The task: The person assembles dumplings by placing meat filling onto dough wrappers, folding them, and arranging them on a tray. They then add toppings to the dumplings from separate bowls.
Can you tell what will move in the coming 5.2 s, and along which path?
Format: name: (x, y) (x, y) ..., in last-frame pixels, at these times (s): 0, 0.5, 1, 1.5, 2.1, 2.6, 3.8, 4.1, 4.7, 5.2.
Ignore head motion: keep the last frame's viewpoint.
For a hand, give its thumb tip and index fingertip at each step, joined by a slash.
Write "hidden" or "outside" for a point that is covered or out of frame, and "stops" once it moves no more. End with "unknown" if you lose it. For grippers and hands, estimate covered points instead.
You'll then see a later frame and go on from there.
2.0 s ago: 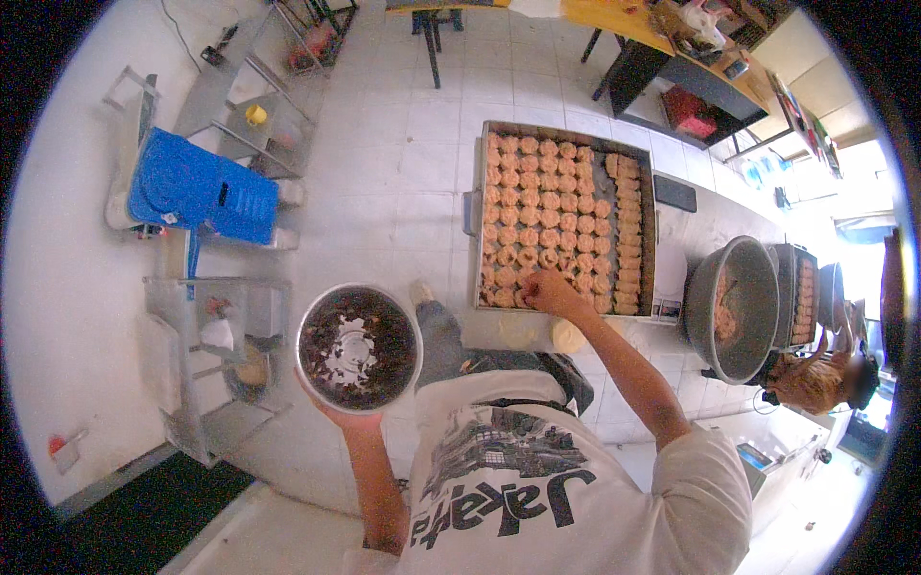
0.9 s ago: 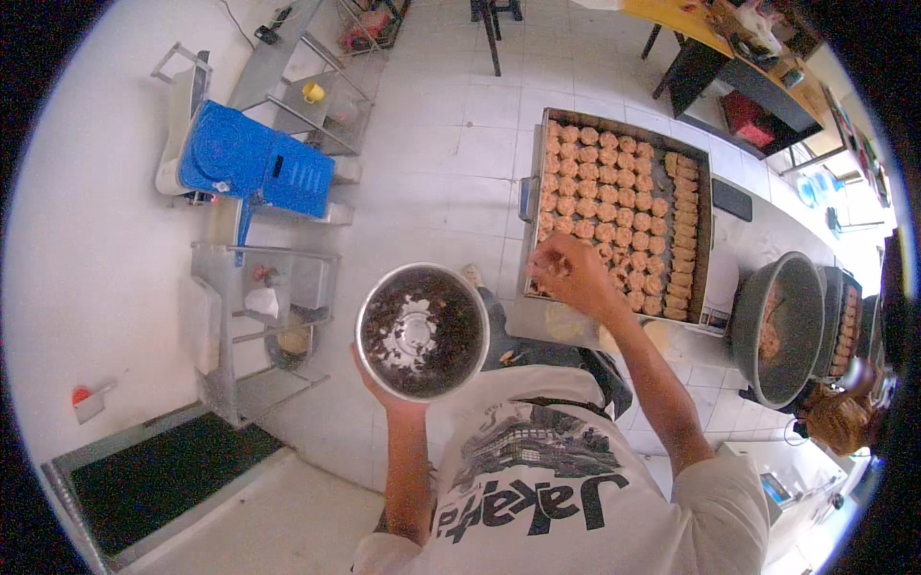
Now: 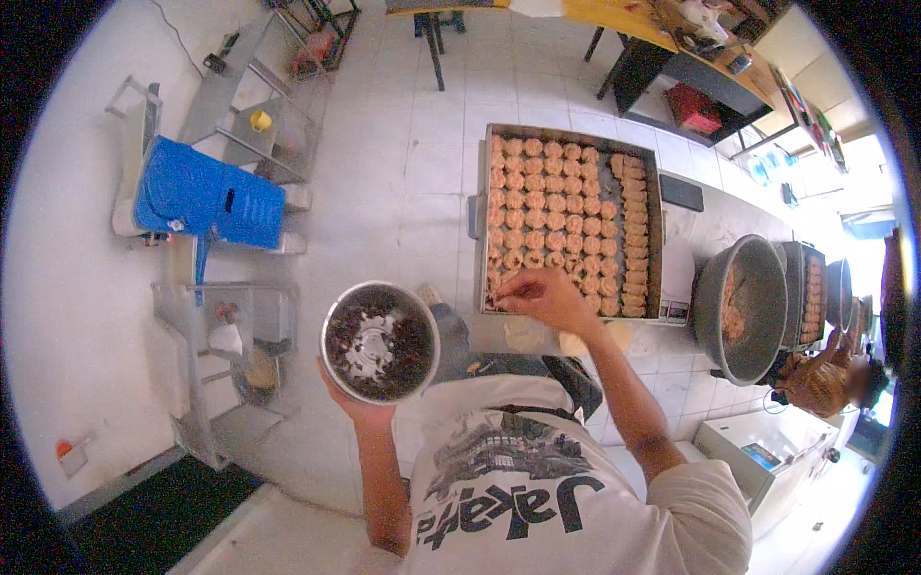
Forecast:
steel bowl of dark chopped topping: (380, 344) (354, 351) (354, 349) (356, 347) stops
left hand: (318, 359)/(342, 320) (297, 370)/(317, 331) (296, 367)/(315, 330) unknown
right hand: (505, 307)/(503, 298) (519, 301)/(515, 294) (524, 286)/(524, 282) (527, 278)/(524, 274) (524, 278)/(526, 274) (524, 282)/(522, 277) (511, 286)/(513, 280) (525, 283)/(527, 275) (535, 283)/(537, 278) (542, 278)/(538, 274)

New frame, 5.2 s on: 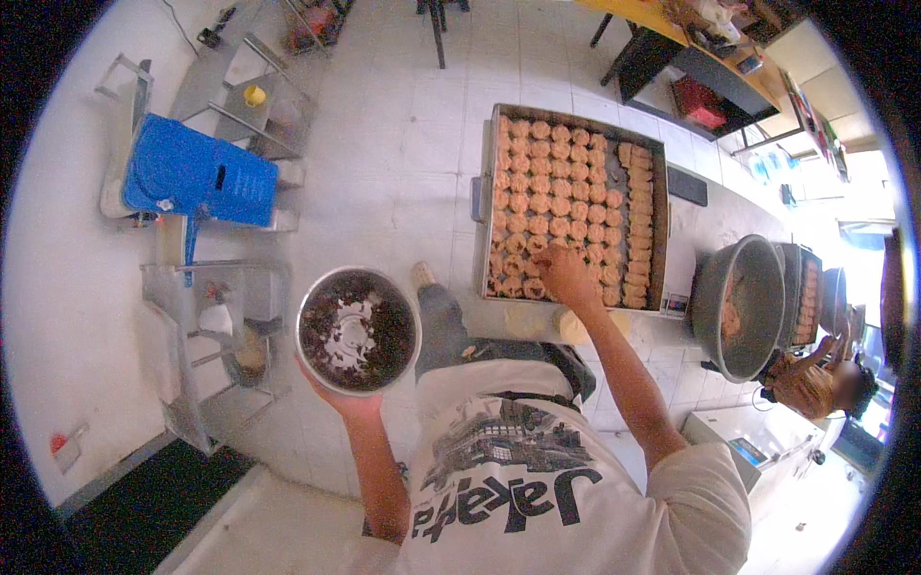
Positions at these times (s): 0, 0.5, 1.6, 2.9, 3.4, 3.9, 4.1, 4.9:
steel bowl of dark chopped topping: (358, 331) (354, 330) (352, 327) (381, 323) (419, 319) (393, 329) (378, 339) (354, 352)
left hand: (296, 354)/(315, 310) (293, 352)/(312, 311) (293, 348)/(312, 308) (312, 339)/(338, 297) (345, 336)/(378, 300) (325, 345)/(351, 303) (312, 356)/(337, 316) (291, 356)/(320, 326)
right hand: (543, 264)/(540, 259) (550, 265)/(542, 259) (540, 265)/(544, 257) (542, 266)/(544, 252) (432, 318)/(427, 305) (542, 265)/(541, 255) (548, 264)/(549, 257) (553, 283)/(563, 290)

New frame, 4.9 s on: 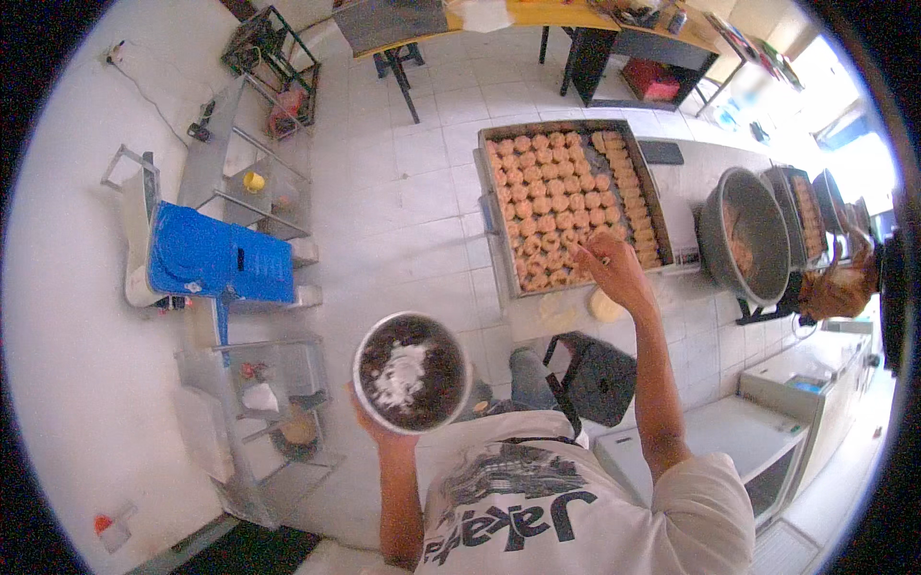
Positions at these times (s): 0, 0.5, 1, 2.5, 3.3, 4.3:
steel bowl of dark chopped topping: (412, 372) (484, 406) (623, 407) (757, 333) (788, 234) hidden
steel bowl of grated carrot: hidden hidden (559, 423) hidden (658, 242) (432, 350)
left hand: (351, 387)/(374, 355) (422, 370)/(463, 360) (493, 388)/(559, 379) unknown
right hand: (573, 263)/(583, 267) (516, 388)/(528, 364) (655, 394)/(660, 373) (754, 351)/(751, 355) (796, 261)/(795, 258) (421, 392)/(405, 376)

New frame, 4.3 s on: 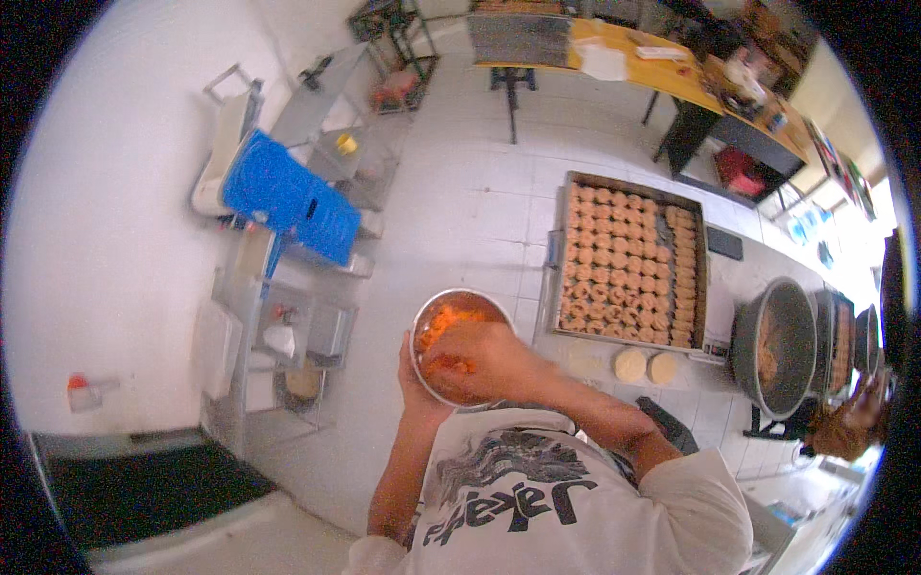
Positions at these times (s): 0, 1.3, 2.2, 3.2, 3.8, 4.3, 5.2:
steel bowl of grated carrot: (465, 346) (586, 302) (392, 307) hidden hidden (377, 307) (387, 297)
left hand: (401, 336)/(440, 317) (530, 291)/(567, 270) (336, 302)/(367, 284) unknown
right hand: (444, 376)/(434, 358) (592, 309)/(587, 298) (570, 226)/(570, 221) (576, 204)/(580, 199) (579, 211)/(583, 202) (611, 204)/(614, 200) (624, 205)/(628, 199)

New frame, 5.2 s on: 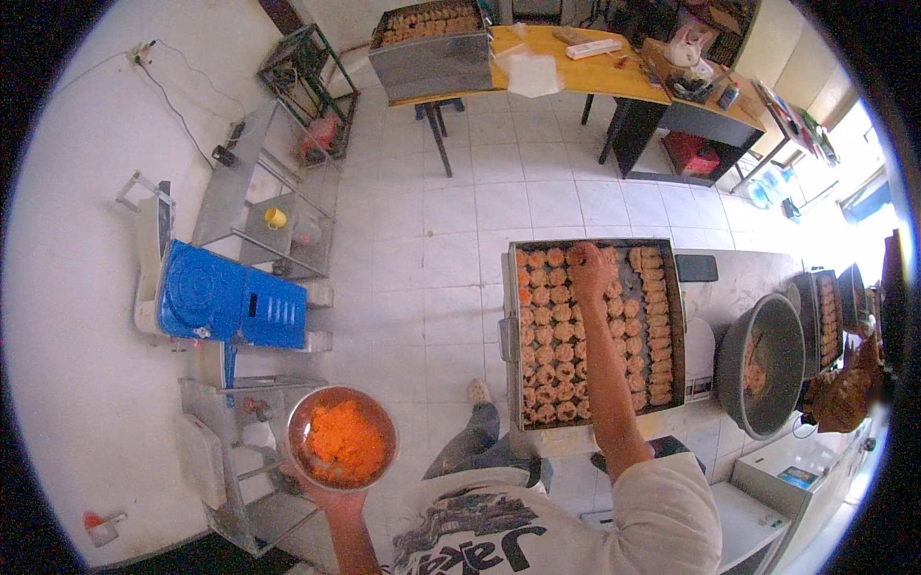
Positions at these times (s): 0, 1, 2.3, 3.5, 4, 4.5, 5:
steel bowl of grated carrot: (341, 438) (433, 391) (369, 391) (398, 392) (417, 396) (445, 416) (515, 433)
left hand: (289, 457)/(307, 423) (373, 377)/(414, 360) (315, 390)/(348, 363) (333, 385)/(371, 360) (363, 377)/(403, 363) (384, 399)/(425, 384) (441, 433)/(485, 408)
right hand: (580, 253)/(584, 245) (439, 379)/(435, 363) (594, 253)/(597, 248) (555, 315)/(555, 302) (441, 399)/(443, 382) (454, 407)/(453, 393) (528, 426)/(520, 408)

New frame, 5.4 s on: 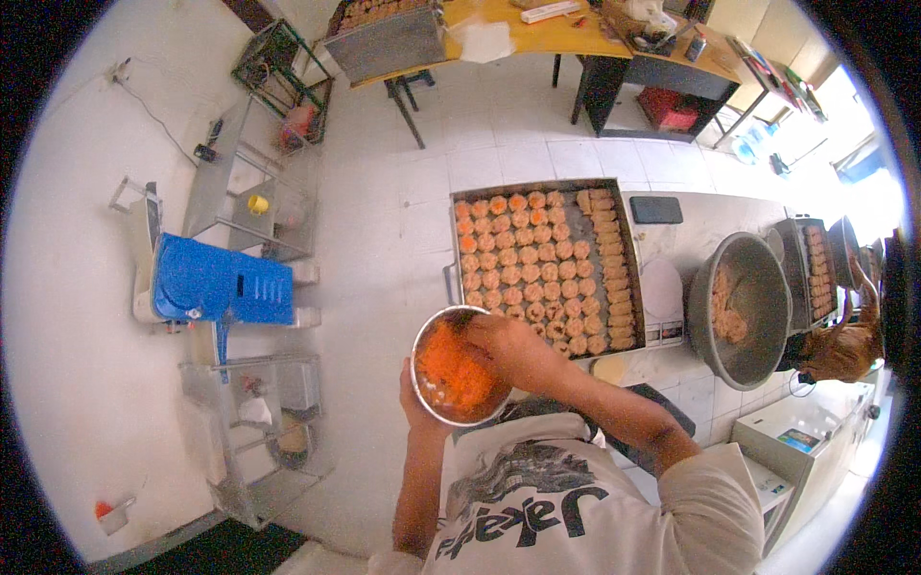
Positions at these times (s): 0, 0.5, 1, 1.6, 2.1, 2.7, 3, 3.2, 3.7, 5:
steel bowl of grated carrot: (463, 365) (430, 363) (405, 396) (403, 404) (396, 405) (386, 427) (386, 417) (388, 409) (379, 427) (416, 390)
left hand: (398, 363)/(432, 337) (372, 371)/(401, 338) (353, 415)/(372, 379) (359, 431)/(367, 394) (343, 428)/(358, 391) (337, 453)/(349, 415) (337, 439)/(351, 402) (336, 435)/(350, 398) (328, 451)/(339, 414) (358, 407)/(379, 373)
right hand: (476, 354)/(467, 338) (547, 233)/(546, 233) (542, 225)/(547, 228) (510, 232)/(515, 235) (492, 234)/(487, 232) (507, 210)/(507, 203) (535, 226)/(533, 224) (527, 230)/(523, 225) (506, 234)/(504, 224) (432, 331)/(431, 316)

